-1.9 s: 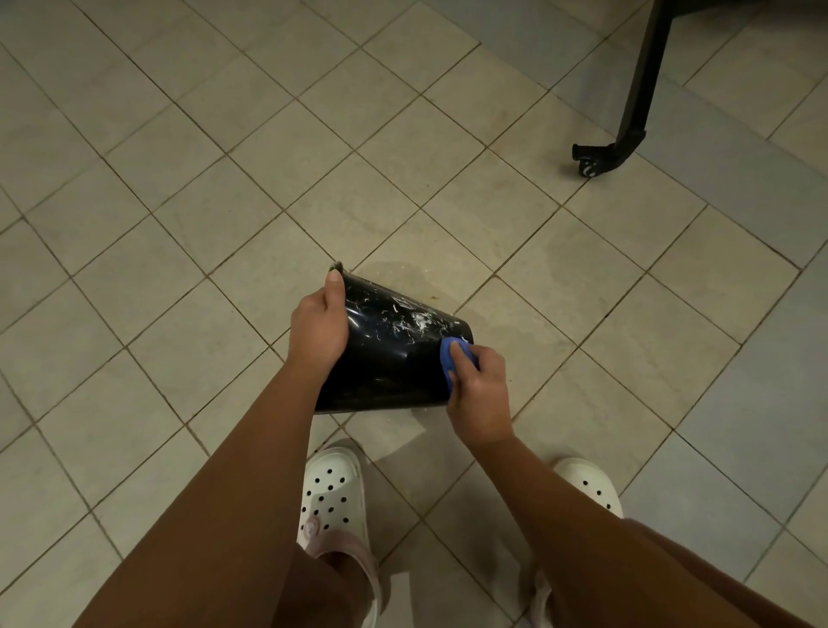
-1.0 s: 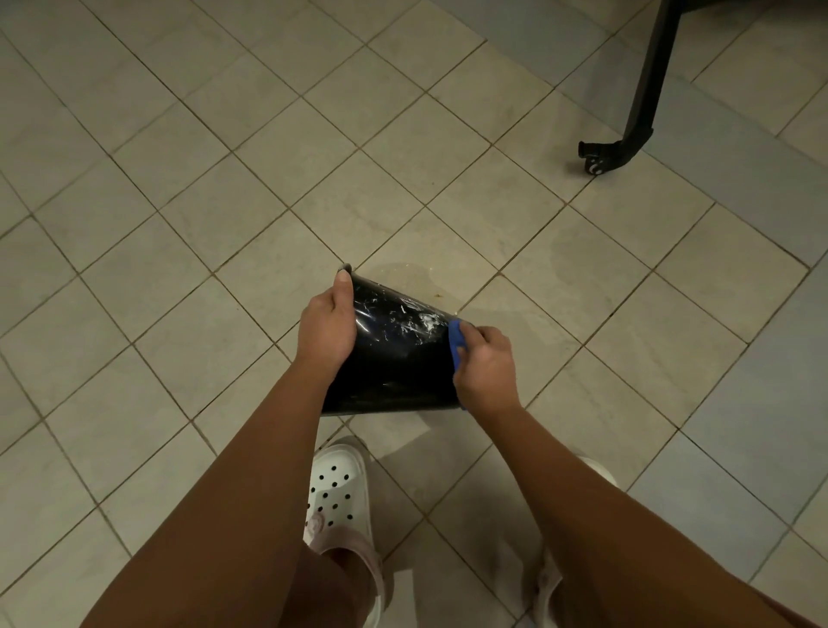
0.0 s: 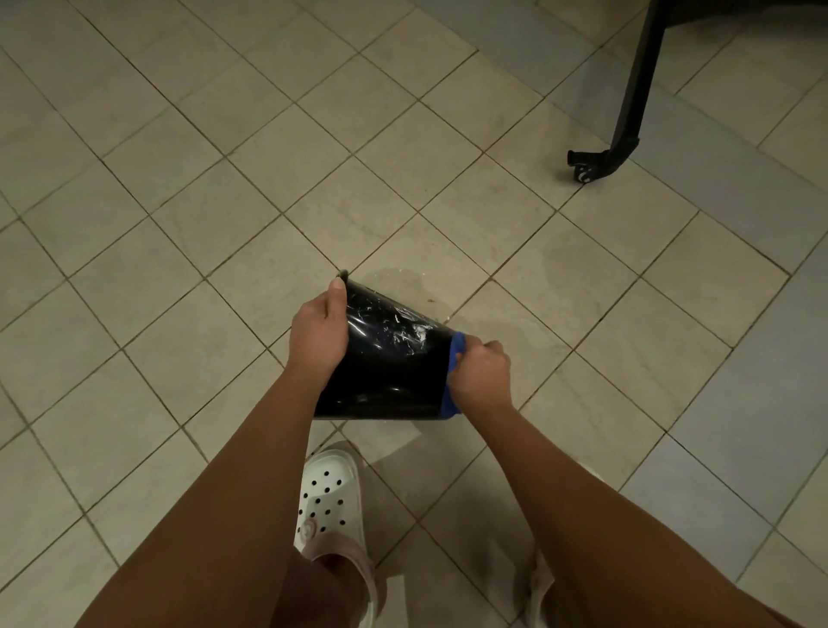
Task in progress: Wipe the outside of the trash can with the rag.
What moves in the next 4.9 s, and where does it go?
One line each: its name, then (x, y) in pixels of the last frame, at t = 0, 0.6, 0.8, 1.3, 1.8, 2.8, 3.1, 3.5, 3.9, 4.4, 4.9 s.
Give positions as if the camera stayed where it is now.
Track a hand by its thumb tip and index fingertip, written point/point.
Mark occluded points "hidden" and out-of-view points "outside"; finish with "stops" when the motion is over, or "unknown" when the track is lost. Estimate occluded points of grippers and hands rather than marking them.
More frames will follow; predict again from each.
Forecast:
black plastic trash can: (388, 360) (390, 363) (390, 364) (389, 362) (394, 365) (398, 370) (393, 372) (390, 372) (393, 373) (394, 379) (401, 377)
blue rag: (455, 360) (439, 360) (440, 351) (436, 350) (434, 349) (438, 349) (420, 354) (426, 355) (424, 347) (419, 345) (428, 345)
left hand: (334, 275)/(357, 303) (348, 273)/(361, 309) (343, 274)/(357, 310) (342, 270)/(360, 302) (346, 271)/(361, 308) (353, 276)/(363, 317) (347, 274)/(363, 308) (345, 275)/(364, 300) (346, 275)/(368, 303) (346, 283)/(367, 311) (359, 279)/(376, 307)
right hand: (460, 361)/(466, 340) (443, 372)/(453, 342) (447, 355)/(450, 327) (444, 359)/(445, 332) (444, 359)/(442, 328) (449, 351)/(442, 326) (426, 375)/(425, 350) (428, 374)/(428, 352) (428, 361)/(427, 342) (426, 354)/(424, 332) (431, 360)/(438, 334)

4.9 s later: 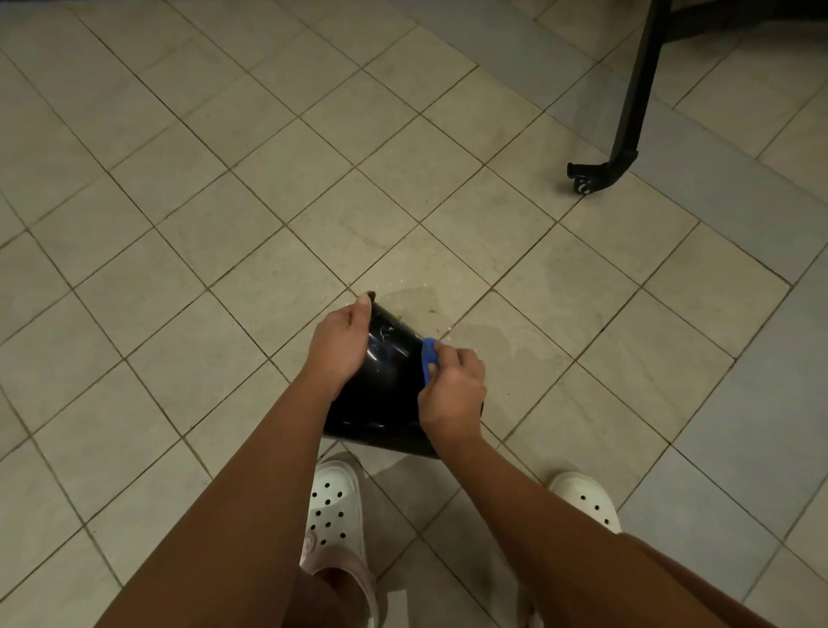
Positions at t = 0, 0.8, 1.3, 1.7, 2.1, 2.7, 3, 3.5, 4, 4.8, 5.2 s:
black plastic trash can: (402, 388) (400, 384) (406, 386) (404, 385) (405, 389) (411, 387) (410, 388) (412, 383) (403, 383) (410, 375) (415, 372)
blue rag: (430, 356) (397, 351) (379, 339) (383, 358) (380, 350) (395, 330) (387, 348) (394, 329) (377, 361) (395, 359) (417, 330)
left hand: (360, 291)/(377, 318) (352, 292)/(378, 319) (356, 295)/(385, 321) (350, 296)/(379, 322) (355, 298)/(383, 324) (365, 300)/(395, 319) (362, 302)/(390, 326) (367, 299)/(396, 324) (354, 297)/(376, 320) (350, 293)/(375, 314) (356, 281)/(391, 315)
right hand: (433, 371)/(439, 345) (406, 372)/(403, 342) (387, 368)/(384, 327) (379, 396)/(368, 354) (385, 377)/(377, 340) (405, 342)/(400, 313) (389, 382)/(380, 341) (399, 354)/(397, 313) (366, 406)/(376, 341) (383, 399)/(394, 343) (418, 350)/(428, 312)

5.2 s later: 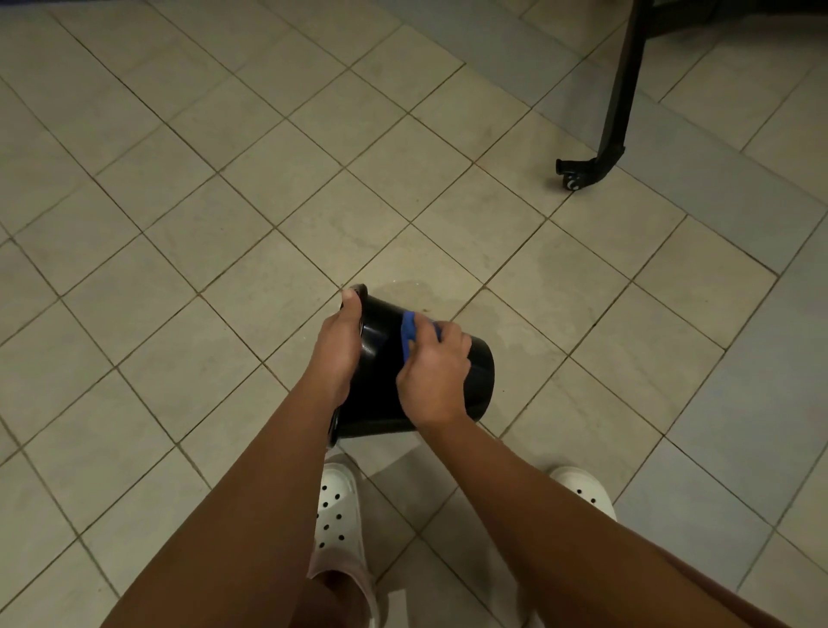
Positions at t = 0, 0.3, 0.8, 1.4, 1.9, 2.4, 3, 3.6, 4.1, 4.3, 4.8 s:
black plastic trash can: (409, 372) (390, 380) (389, 367) (398, 364) (406, 362) (404, 363) (409, 370) (392, 369) stops
blue rag: (410, 330) (393, 348) (421, 346) (377, 351) (383, 330) (377, 329) (409, 332) (387, 347) (374, 337) (412, 337) (413, 343)
left hand: (347, 283)/(383, 316) (339, 281)/(368, 323) (345, 287)/(369, 313) (344, 293)/(382, 324) (364, 296)/(388, 314) (362, 301)/(391, 317) (370, 309)/(393, 327) (345, 298)/(372, 318) (347, 302)/(374, 322) (348, 302)/(371, 319) (345, 302)/(361, 320)
right hand: (411, 350)/(421, 312) (400, 372)/(400, 331) (417, 368)/(428, 333) (379, 383)/(376, 339) (387, 344)/(382, 312) (385, 341)/(378, 306) (416, 344)/(419, 313) (390, 374)/(393, 332) (383, 368)/(378, 331) (418, 352)/(417, 325) (417, 359)/(420, 327)

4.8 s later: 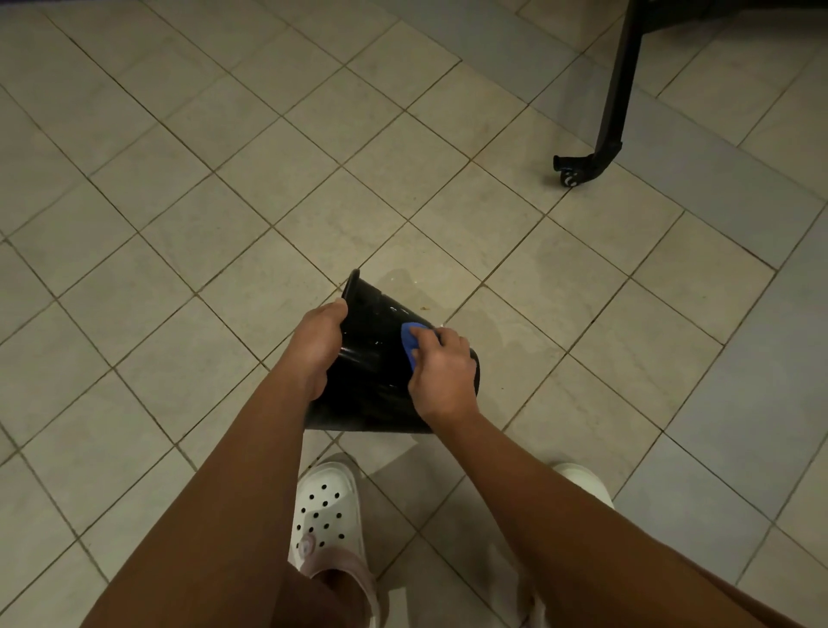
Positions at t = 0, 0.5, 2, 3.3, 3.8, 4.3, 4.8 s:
black plastic trash can: (389, 368) (380, 376) (397, 368) (382, 375) (386, 376) (379, 378) (376, 382)
blue rag: (411, 341) (410, 363) (379, 338) (465, 373) (484, 358) (464, 371) (464, 374)
left hand: (343, 300)/(359, 319) (337, 298)/(350, 322) (339, 306)/(365, 320) (324, 303)/(340, 321) (337, 302)/(356, 329) (332, 309)/(348, 330) (330, 319)/(351, 331)
right hand: (416, 357)/(418, 325) (418, 373)/(413, 357) (377, 371)/(375, 326) (467, 372)/(460, 342) (466, 382)/(496, 345) (444, 398)/(458, 381) (450, 382)/(460, 374)

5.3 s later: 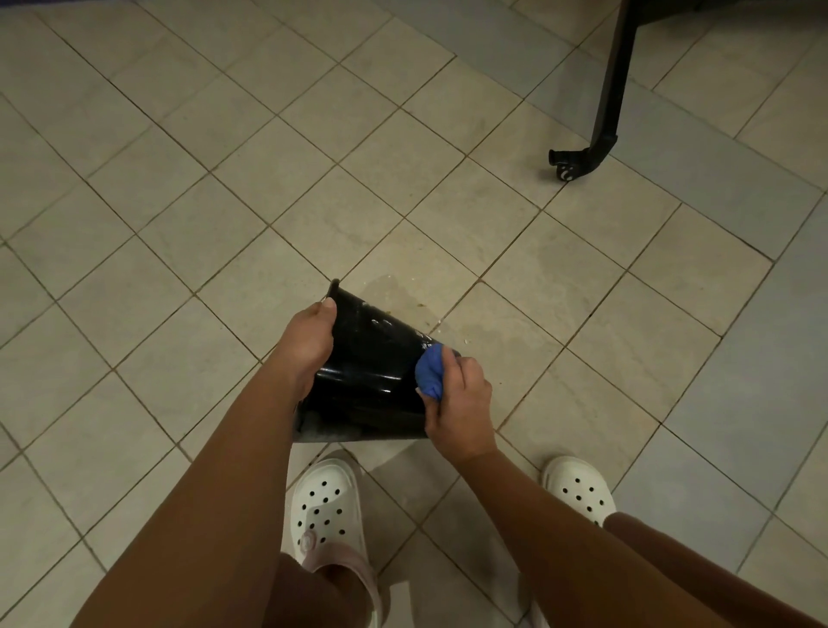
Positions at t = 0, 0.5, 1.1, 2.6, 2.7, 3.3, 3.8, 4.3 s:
black plastic trash can: (378, 375) (377, 374) (376, 368) (374, 365) (373, 365) (378, 359) stops
blue rag: (432, 370) (429, 369) (443, 370) (424, 365) (434, 370) (411, 364) (414, 353) (441, 351)
left hand: (327, 295)/(350, 314) (323, 301)/(346, 317) (322, 301)/(344, 316) (312, 298)/(335, 319) (311, 301)/(333, 321) (316, 297)/(341, 312) stops
right hand: (425, 392)/(444, 351) (421, 395)/(430, 357) (439, 402)/(446, 369) (430, 371)/(430, 357) (440, 376)/(440, 368) (415, 372)/(415, 355) (421, 356)/(423, 339) (447, 348)/(453, 333)

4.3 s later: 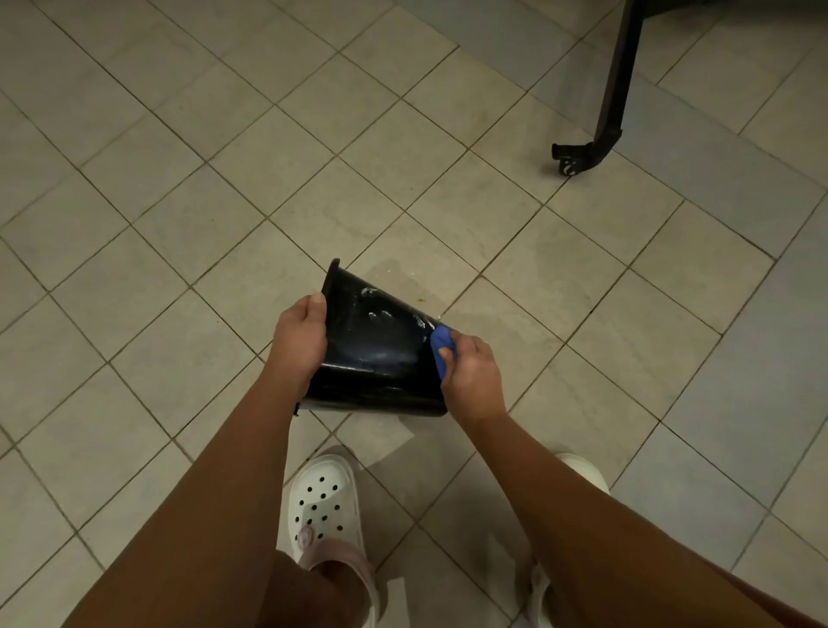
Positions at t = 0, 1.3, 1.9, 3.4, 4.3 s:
blue rag: (441, 347) (441, 346) (439, 359) (458, 357) (423, 343)
right hand: (448, 344)/(453, 329) (445, 342)/(448, 333) (443, 363)/(446, 355) (466, 357)/(471, 345) (429, 356)/(431, 327)

